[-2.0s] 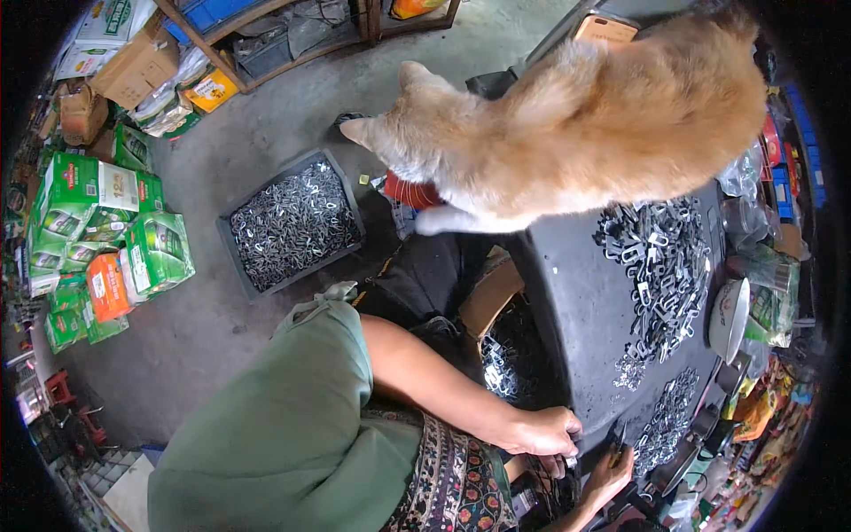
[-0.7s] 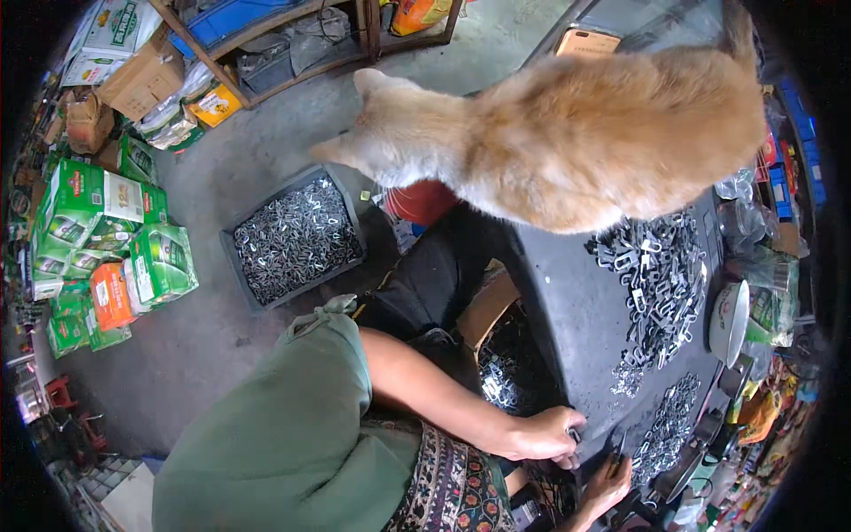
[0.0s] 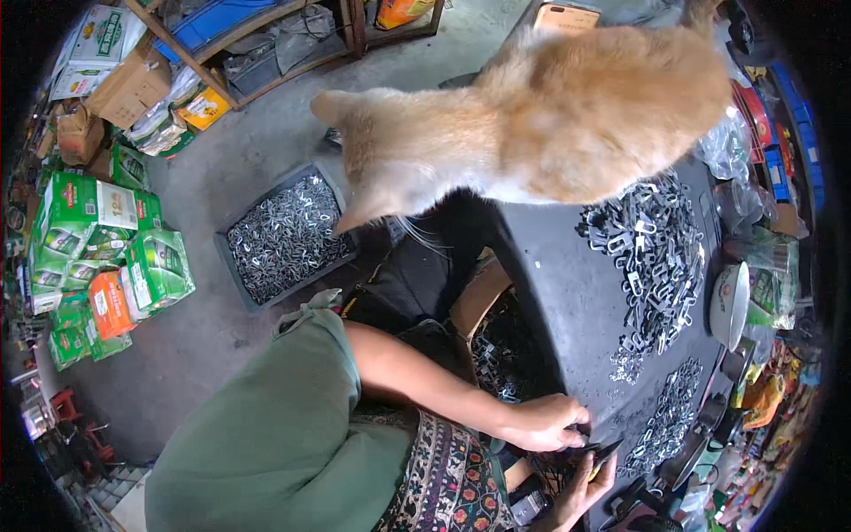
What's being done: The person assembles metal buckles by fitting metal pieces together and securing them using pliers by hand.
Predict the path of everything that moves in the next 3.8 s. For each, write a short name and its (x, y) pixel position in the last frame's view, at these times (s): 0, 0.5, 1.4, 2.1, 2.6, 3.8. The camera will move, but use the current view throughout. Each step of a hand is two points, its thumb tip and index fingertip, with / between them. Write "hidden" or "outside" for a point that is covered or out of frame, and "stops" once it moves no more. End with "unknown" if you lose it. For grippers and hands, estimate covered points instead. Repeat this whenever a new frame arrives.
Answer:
yellow-handled needle-nose pliers: (600, 458) (592, 459) (578, 460) (557, 448) (553, 444) (603, 420)
slotted metal buckle plate: (582, 431) (571, 443) hidden hidden hidden (547, 412)
left hand: (581, 439)/(585, 430) (568, 446)/(571, 437) (563, 448)/(562, 438) (540, 440)/(536, 435) (543, 434)/(538, 431) (543, 422)/(554, 416)
right hand: (589, 458)/(611, 447) (575, 453)/(580, 455) (566, 455)/(569, 446) (543, 446)/(547, 437) (553, 446)/(556, 439) (596, 431)/(613, 430)

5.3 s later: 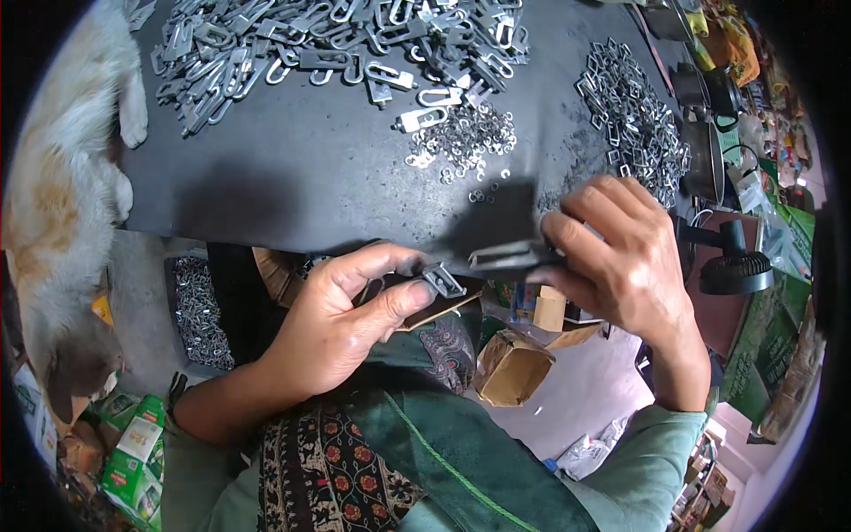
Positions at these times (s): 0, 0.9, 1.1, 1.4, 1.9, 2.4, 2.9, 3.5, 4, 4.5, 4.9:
yellow-handled needle-nose pliers: (529, 254) (501, 311) (610, 248) (626, 182) (530, 279) (514, 309) (536, 222) (527, 198) (485, 290) (480, 305) (481, 305)
slotted metal buckle plate: (415, 279) (411, 309) hidden hidden hidden hidden hidden hidden hidden hidden hidden
slotted metal buckle plate: hidden hidden (334, 301) (370, 308) (456, 291) (443, 314) (406, 312) (400, 311) (402, 294) (387, 314) hidden
square metal buckle loop: (444, 281) (443, 309) hidden hidden hidden hidden hidden hidden hidden hidden hidden
square metal buckle loop: hidden hidden hidden hidden (497, 286) (480, 307) (436, 309) (428, 313) (431, 297) (424, 315) hidden
left hand: (424, 291)/(436, 275) (399, 317)/(417, 287) (333, 296)/(347, 260) (364, 308)/(386, 290) (455, 298)/(463, 286) (444, 321)/(451, 300) (407, 320)/(422, 302) (409, 326)/(412, 304) (414, 304)/(420, 296) (412, 337)/(408, 306) (335, 13)/outside
right hand: (545, 270)/(566, 233) (516, 323)/(537, 298) (607, 251)/(620, 246) (626, 187)/(638, 192) (502, 296)/(508, 291) (484, 318)/(494, 309) (529, 248)/(555, 225) (533, 223)/(553, 204) (493, 320)/(517, 260) (486, 320)/(502, 280) (500, 321)/(516, 299)

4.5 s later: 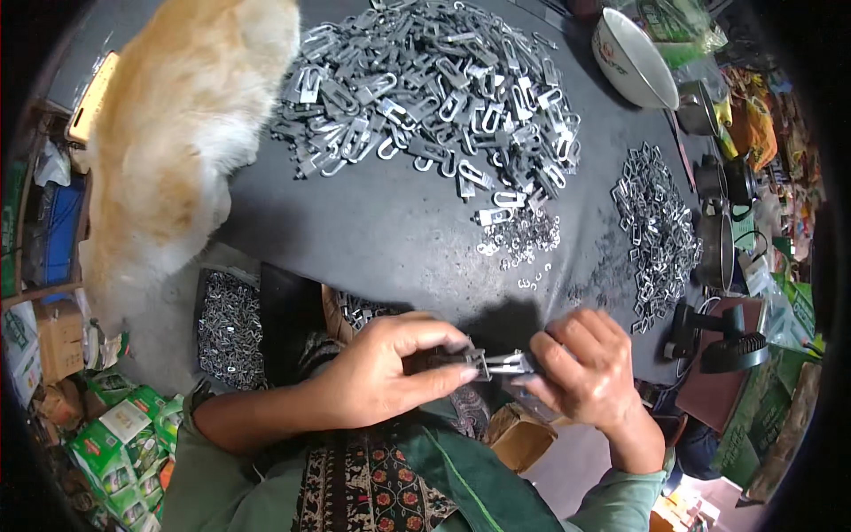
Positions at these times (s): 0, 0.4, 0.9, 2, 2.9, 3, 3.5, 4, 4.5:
yellow-handled needle-nose pliers: (519, 363) (514, 366) (640, 249) (616, 310) (538, 359) (548, 359) (559, 352) (525, 369) (559, 301)
slotted metal buckle plate: hidden hidden hidden (390, 143) (476, 340) (479, 346) (487, 345) (493, 375) (463, 359)
square metal buckle loop: hidden hidden hidden hidden (516, 353) (523, 353) (529, 356) (506, 374) (488, 362)
left hand: (471, 378)/(468, 355) (440, 101)/(473, 63) (419, 101)/(454, 79) (374, 134)/(404, 122) (479, 338)/(483, 316) (486, 347)/(491, 326) (490, 342)/(493, 344) (488, 389)/(487, 377) (465, 373)/(486, 343)
right hand: (521, 376)/(539, 345) (527, 381)/(543, 364) (634, 255)/(644, 269) (612, 315)/(626, 325) (504, 358)/(516, 354) (514, 360)/(524, 355) (524, 360)/(527, 359) (510, 389)/(519, 380) (557, 322)/(575, 306)

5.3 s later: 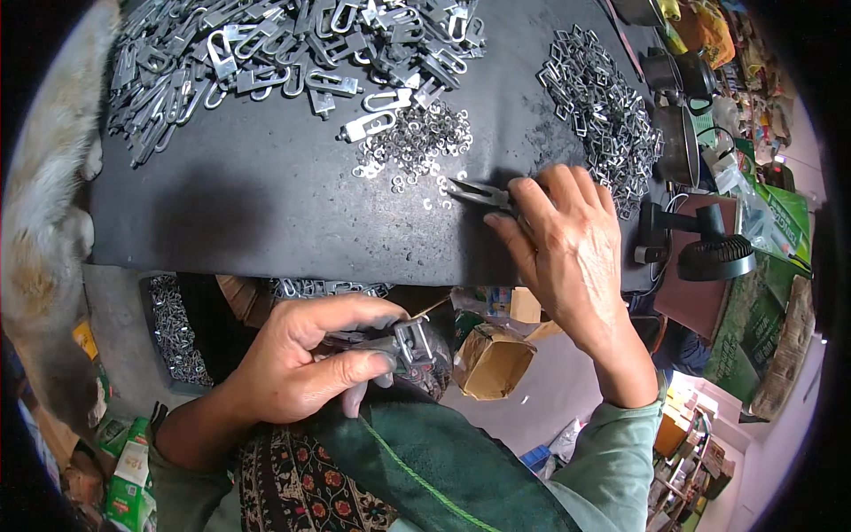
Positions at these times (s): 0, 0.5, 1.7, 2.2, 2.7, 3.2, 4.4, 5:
yellow-handled needle-nose pliers: (500, 199) (499, 186) (424, 199) (430, 288) (432, 343) (603, 210) (438, 295) (485, 203)
slotted metal buckle plate: (378, 346) (370, 331) (339, 318) (339, 308) (342, 347) hidden hidden hidden
slotted metal buckle plate: hidden hidden hidden hidden hidden (355, 328) (391, 332) (361, 340)
square metal buckle loop: (414, 343) (400, 340) (374, 316) (368, 307) (373, 347) hidden hidden hidden
square metal buckle loop: hidden hidden hidden hidden hidden hidden (413, 320) (392, 343)
small metal C-clip: hidden hidden (365, 197) (373, 308) hidden hidden hidden hidden
left hand: (383, 363)/(406, 331) (383, 355)/(389, 326) (356, 334)/(355, 307) (346, 323)/(356, 303) (337, 360)/(354, 329) (351, 331)/(373, 305) (393, 335)/(385, 319) (374, 345)/(385, 326)
right hand: (504, 227)/(524, 206) (510, 206)/(524, 179) (440, 225)/(449, 185) (442, 310)/(447, 252) (454, 355)/(471, 318) (602, 223)/(614, 221) (408, 323)/(421, 321) (498, 225)/(506, 190)

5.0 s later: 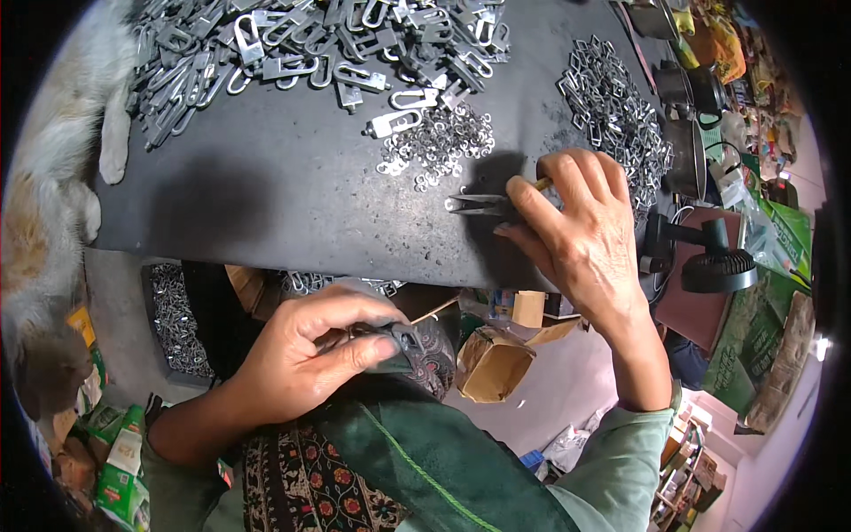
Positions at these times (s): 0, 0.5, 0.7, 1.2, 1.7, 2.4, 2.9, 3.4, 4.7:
yellow-handled needle-nose pliers: (503, 206) (478, 277) (473, 291) (457, 330) (535, 290) (613, 235) (496, 238) (493, 304) (496, 263)
slotted metal buckle plate: (375, 338) (377, 303) (381, 304) (357, 342) hidden hidden hidden hidden hidden
slotted metal buckle plate: hidden hidden hidden hidden hidden (211, 105) (386, 271) (406, 311) (386, 295)
square metal buckle loop: (407, 342) (405, 305) (411, 306) (399, 341) hidden hidden hidden hidden hidden
square metal buckle loop: hidden hidden hidden hidden hidden hidden (437, 257) (448, 309) (418, 296)
small metal C-clip: (452, 203) (424, 286) (414, 306) hidden hidden hidden hidden hidden hidden
left hand: (389, 343)/(400, 324) (386, 323)/(390, 303) (391, 323)/(397, 302) (347, 331)/(336, 282) (281, 67)/(290, 24) (166, 98)/(206, 93) (380, 260)/(391, 264) (411, 332)/(411, 325) (399, 310)/(401, 296)
right hand: (514, 229)/(525, 194) (500, 285)/(513, 242) (483, 310)/(493, 259) (458, 341)/(473, 295) (539, 307)/(559, 292) (619, 245)/(626, 235) (437, 264)/(440, 260) (444, 318)/(458, 313) (508, 272)/(529, 227)

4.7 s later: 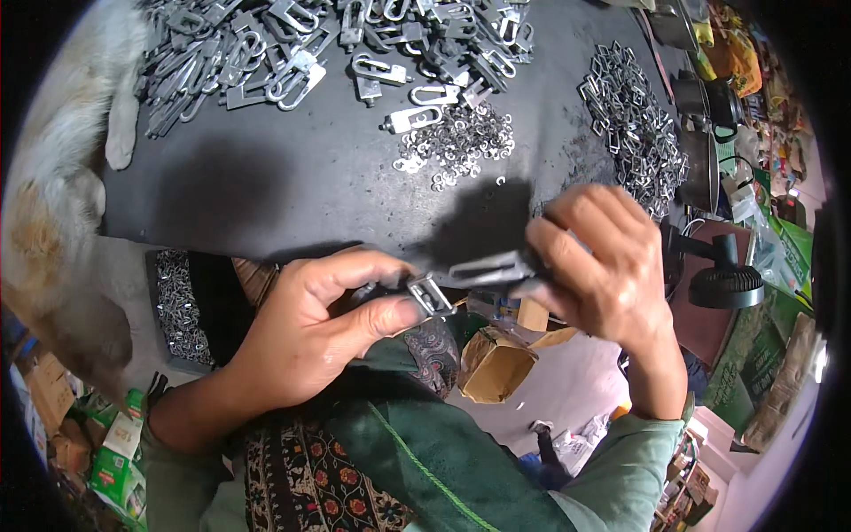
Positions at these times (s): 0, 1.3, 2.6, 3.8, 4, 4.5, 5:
yellow-handled needle-nose pliers: (511, 269) (637, 256) (495, 273) (502, 294) (490, 302) (454, 328) (638, 235)
slotted metal buckle plate: hidden (346, 318) (414, 336) (407, 305) (401, 310) hidden hidden
square metal buckle loop: hidden hidden (448, 333) (438, 309) (431, 312) hidden hidden
left hand: (409, 312)/(412, 298) (352, 316)/(361, 277) (420, 349)/(437, 338) (418, 324)/(427, 308) (411, 324)/(422, 305) (294, 88)/(289, 22) (196, 49)/(188, 34)
right hand: (522, 278)/(546, 233) (627, 257)/(633, 278) (493, 308)/(518, 265) (514, 313)/(534, 263) (499, 321)/(522, 276) (461, 345)/(477, 312) (629, 237)/(636, 248)

